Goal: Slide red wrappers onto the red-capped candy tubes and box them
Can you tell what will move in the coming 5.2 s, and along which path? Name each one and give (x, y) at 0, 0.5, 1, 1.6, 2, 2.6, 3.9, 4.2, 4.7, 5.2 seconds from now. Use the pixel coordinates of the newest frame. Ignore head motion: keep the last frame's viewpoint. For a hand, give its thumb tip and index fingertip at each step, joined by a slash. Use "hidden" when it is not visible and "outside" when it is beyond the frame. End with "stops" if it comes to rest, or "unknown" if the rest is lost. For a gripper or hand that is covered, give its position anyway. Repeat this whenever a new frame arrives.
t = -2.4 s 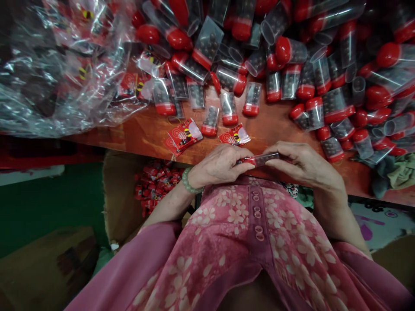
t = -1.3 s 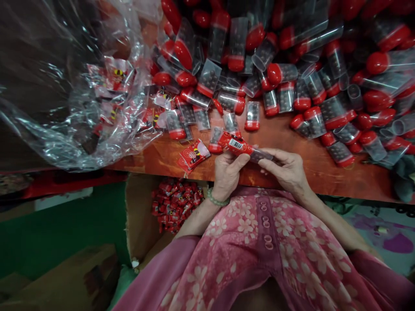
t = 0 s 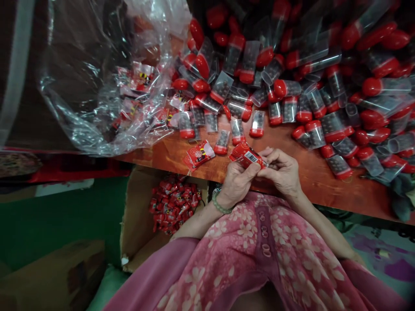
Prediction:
red-capped candy tube: (257, 162) (165, 202) hidden hidden hidden hidden hidden hidden hidden hidden
red printed wrapper: (248, 157) (165, 206) hidden hidden hidden hidden hidden hidden hidden hidden
red-capped candy tube: (222, 143) (222, 143) (222, 143) (222, 143) (218, 144) (222, 140) (276, 172) (270, 175) (269, 177) (270, 172)
red printed wrapper: hidden (241, 158) (244, 150) hidden hidden hidden (259, 170) (259, 174) (255, 177) (256, 174)
left hand: (263, 162)/(269, 165) (176, 205)/(170, 203) (247, 165)/(248, 154) (247, 163)/(248, 168) (246, 161)/(254, 155) (255, 162)/(253, 162) (263, 175)/(257, 175) (263, 177)/(255, 179) (264, 180)/(265, 178) (268, 182)/(266, 183)
right hand: (254, 172)/(267, 168) (251, 164)/(247, 157) (250, 159)/(246, 157) (232, 144)/(227, 147) (215, 138)/(215, 137) (225, 137)/(224, 136) (285, 176)/(275, 168) (281, 176)/(274, 176) (270, 176)/(267, 178) (269, 178)/(265, 173)

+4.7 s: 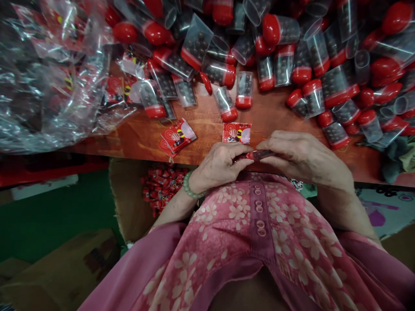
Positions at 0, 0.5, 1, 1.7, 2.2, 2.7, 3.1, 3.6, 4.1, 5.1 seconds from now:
red-capped candy tube: (259, 155) (260, 150) (262, 139) (247, 123) (242, 122) (248, 121) (244, 120) (245, 121) (241, 128) (258, 132)
red printed wrapper: (244, 157) (244, 154) (237, 137) (223, 103) (221, 102) (220, 98) (214, 98) (219, 99) (213, 108) (235, 107)
left hand: (254, 160)/(256, 157) (258, 161)/(257, 162) (239, 137)/(242, 126) (239, 114)/(239, 120) (235, 113)/(253, 117) (236, 105)/(245, 115) (235, 105)/(243, 108) (238, 104)/(245, 100) (228, 111)/(241, 116) (261, 122)/(262, 121)
right hand: (260, 154)/(257, 157) (260, 157)/(255, 151) (261, 139)/(260, 134) (249, 133)/(246, 122) (246, 131)/(243, 127) (246, 128)/(247, 122) (241, 131)/(244, 122) (246, 128)/(243, 127) (242, 136)/(240, 137) (252, 141)/(251, 131)

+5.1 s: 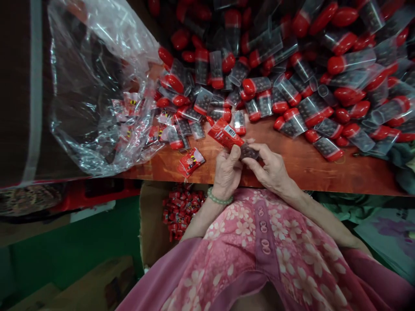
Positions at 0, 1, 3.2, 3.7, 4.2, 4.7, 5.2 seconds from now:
red printed wrapper: (225, 136) (236, 139) hidden hidden hidden hidden hidden
red-capped candy tube: hidden (224, 131) (224, 131) (224, 131) (224, 131) (224, 135) (256, 119)
crumpled green cloth: (405, 166) (405, 166) outside outside (413, 165) stops
left hand: (242, 144)/(249, 143) (250, 141)/(249, 143) outside unknown
right hand: (245, 159)/(244, 151) (243, 161)/(252, 147) (400, 161)/(397, 168) unknown

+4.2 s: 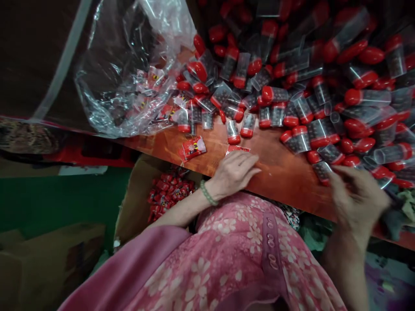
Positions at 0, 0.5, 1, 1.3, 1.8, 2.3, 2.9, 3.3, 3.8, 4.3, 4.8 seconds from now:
red-capped candy tube: (232, 130) (231, 133) (264, 126) (288, 159) (263, 146) (264, 151) (269, 164) (261, 187) (259, 185) (250, 186) (247, 190)
red printed wrapper: (237, 150) (243, 156) (242, 150) (240, 149) (241, 152) (242, 152) (241, 173) (241, 182) (241, 181) (240, 185) (233, 187)
left hand: (261, 171)/(261, 162) (236, 156)/(243, 152) (238, 156)/(239, 154) (238, 158)/(238, 160) (238, 154)/(239, 155) (236, 157)/(240, 160) (242, 177)/(237, 176) (241, 183)/(240, 184) (242, 184)/(239, 182) (245, 189)/(244, 185) (241, 193)/(246, 182)

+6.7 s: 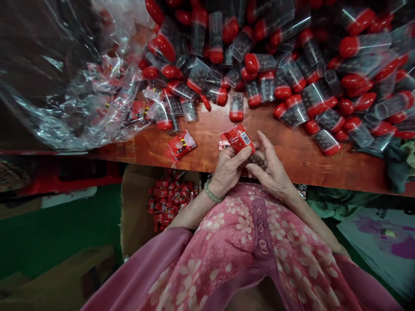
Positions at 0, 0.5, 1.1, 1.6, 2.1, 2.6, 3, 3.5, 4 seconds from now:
red-capped candy tube: (254, 155) (248, 140) (251, 137) (250, 143) (242, 148) (189, 177) hidden hidden hidden
red printed wrapper: (239, 140) (243, 130) (246, 130) (247, 140) (241, 147) (193, 180) hidden hidden hidden
red printed wrapper: (224, 141) (224, 141) (224, 141) (224, 141) (224, 141) (224, 141) (224, 141) (233, 132) (233, 136)
left hand: (252, 146)/(256, 148) (254, 137)/(264, 136) (260, 141)/(263, 140) (253, 145)/(263, 134) (247, 147)/(262, 154) (197, 177)/(204, 179) (187, 181)/(185, 170) (231, 142)/(237, 138) (231, 139)/(233, 140)
right hand: (247, 165)/(256, 131) (254, 152)/(258, 151) (258, 153)/(261, 151) (258, 154)/(263, 150) (248, 163)/(262, 155) (244, 158)/(246, 153) (246, 147)/(241, 143) (244, 139)/(240, 138) (230, 107)/(224, 105)

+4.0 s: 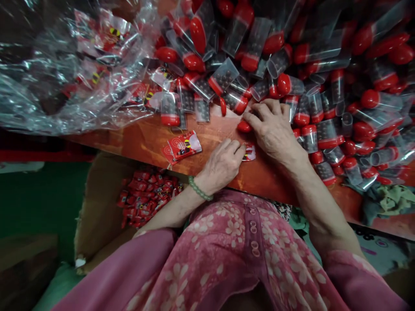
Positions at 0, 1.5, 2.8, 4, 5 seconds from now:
red-capped candy tube: (248, 123) (264, 174) (263, 182) (264, 170) (263, 158)
red printed wrapper: (248, 152) (256, 174) (252, 180) (256, 150) (258, 135)
left hand: (242, 152)/(242, 152) (256, 176)/(252, 175) (257, 187)/(252, 187) (266, 170)/(264, 166) (263, 150)/(263, 146)
right hand: (250, 121)/(242, 115) (268, 178)/(265, 171) (261, 189)/(260, 185) (271, 177)/(267, 167) (263, 161)/(264, 160)

